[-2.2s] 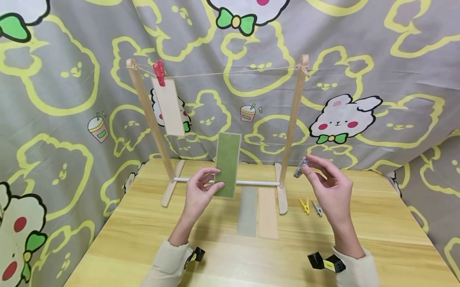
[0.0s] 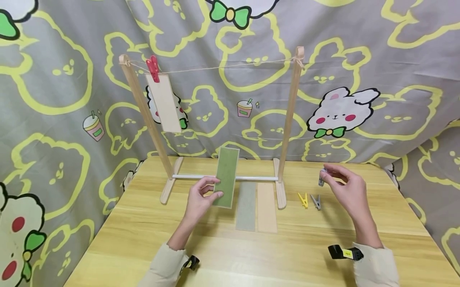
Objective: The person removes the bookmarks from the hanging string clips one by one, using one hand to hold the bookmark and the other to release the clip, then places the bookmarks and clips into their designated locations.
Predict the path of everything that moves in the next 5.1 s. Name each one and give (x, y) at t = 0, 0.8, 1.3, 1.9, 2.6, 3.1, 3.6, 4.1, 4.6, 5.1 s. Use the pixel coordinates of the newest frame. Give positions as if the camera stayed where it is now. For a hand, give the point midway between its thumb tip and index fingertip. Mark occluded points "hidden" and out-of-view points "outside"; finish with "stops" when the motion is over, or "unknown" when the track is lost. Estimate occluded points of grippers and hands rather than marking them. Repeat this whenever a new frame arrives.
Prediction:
green bookmark: (226, 178) (226, 188) (225, 196) (225, 204) stops
gray clothespin: (322, 177) (331, 184) (334, 187) (335, 191) (334, 196) (331, 201) (332, 203) stops
left hand: (221, 190) (222, 199) (220, 204) (220, 209) (222, 213) stops
right hand: (325, 170) (334, 176) (338, 179) (339, 182) (336, 188) (331, 194) stops

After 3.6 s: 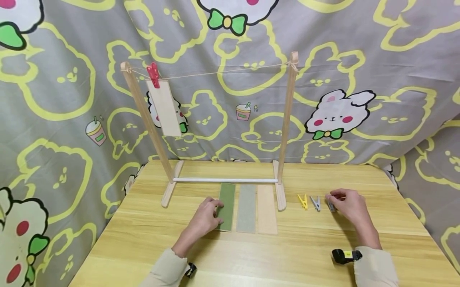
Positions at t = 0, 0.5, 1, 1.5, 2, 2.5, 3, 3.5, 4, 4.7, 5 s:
left hand: (223, 215) (222, 217) (223, 216) (224, 214) (222, 204) (218, 192) (216, 186) (206, 177) (196, 169) (172, 156) (164, 151)
right hand: (331, 196) (331, 198) (328, 198) (331, 197) (330, 192) (329, 189) (325, 187) (320, 182) (307, 174) (285, 160) (278, 152)

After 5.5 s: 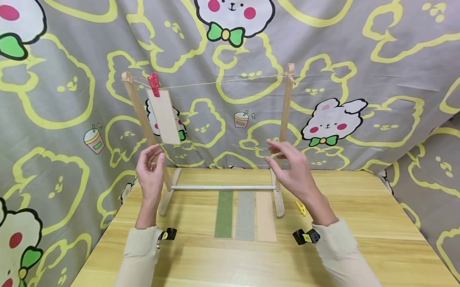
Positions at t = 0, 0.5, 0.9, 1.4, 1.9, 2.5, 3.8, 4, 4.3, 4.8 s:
white bookmark: (164, 116) (164, 116) (164, 116) (164, 116) (164, 116) (162, 121) (158, 122) stops
left hand: (159, 150) (156, 146) (155, 144) (156, 141) (158, 140) (157, 141) (154, 144) stops
right hand: (268, 151) (244, 142) (228, 132) (215, 125) (208, 124) (196, 117) (166, 89) (162, 85) (160, 80) (156, 81)

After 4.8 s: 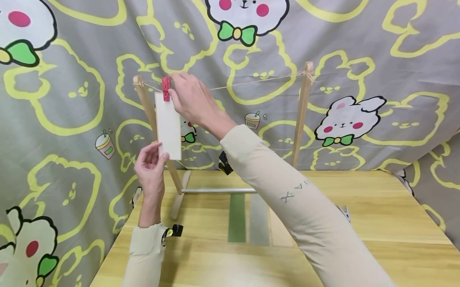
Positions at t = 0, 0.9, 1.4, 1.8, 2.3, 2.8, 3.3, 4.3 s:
white bookmark: (168, 126) (169, 126) (170, 125) (170, 124) (168, 125) (169, 127) (169, 129) (178, 138)
red clothespin: (166, 88) (166, 90) (164, 88) (163, 79) (163, 72) (167, 71) (178, 84) (206, 108)
left hand: (162, 149) (164, 148) (165, 147) (165, 147) (164, 148) (165, 150) (168, 152) (176, 162)
right hand: (167, 84) (160, 82) (159, 76) (155, 67) (156, 60) (160, 59) (172, 73) (202, 100)

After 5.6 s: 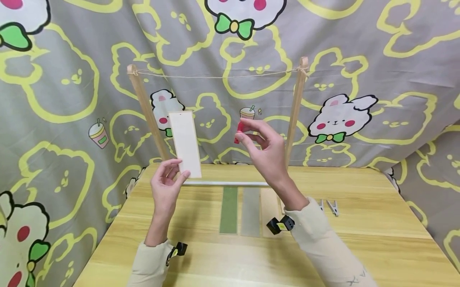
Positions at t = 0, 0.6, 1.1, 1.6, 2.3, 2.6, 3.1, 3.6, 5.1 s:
white bookmark: (185, 144) (192, 148) (193, 150) (193, 150) (204, 156) (205, 156) (210, 162) (210, 167) (205, 185)
red clothespin: (239, 132) (254, 144) (264, 157) (278, 166) (294, 167) (300, 167) (309, 167) (311, 170) (330, 180)
left hand: (183, 168) (188, 171) (190, 172) (189, 172) (199, 176) (200, 177) (204, 182) (204, 187) (198, 202)
right hand: (239, 128) (254, 141) (266, 155) (283, 164) (299, 165) (306, 165) (315, 163) (317, 166) (334, 175)

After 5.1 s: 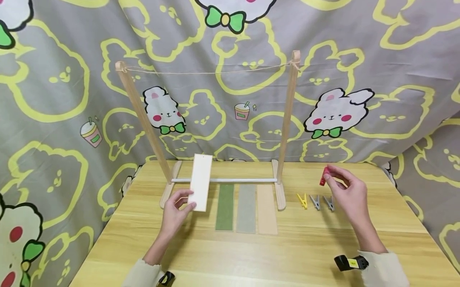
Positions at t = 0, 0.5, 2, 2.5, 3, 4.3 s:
white bookmark: (200, 183) (199, 187) (201, 204) (202, 206) stops
red clothespin: (325, 176) (334, 179) (345, 190) (347, 192) (348, 195) (342, 205)
left hand: (193, 200) (192, 204) (194, 218) (197, 220) stops
right hand: (329, 172) (338, 175) (349, 185) (350, 187) (350, 190) (343, 201)

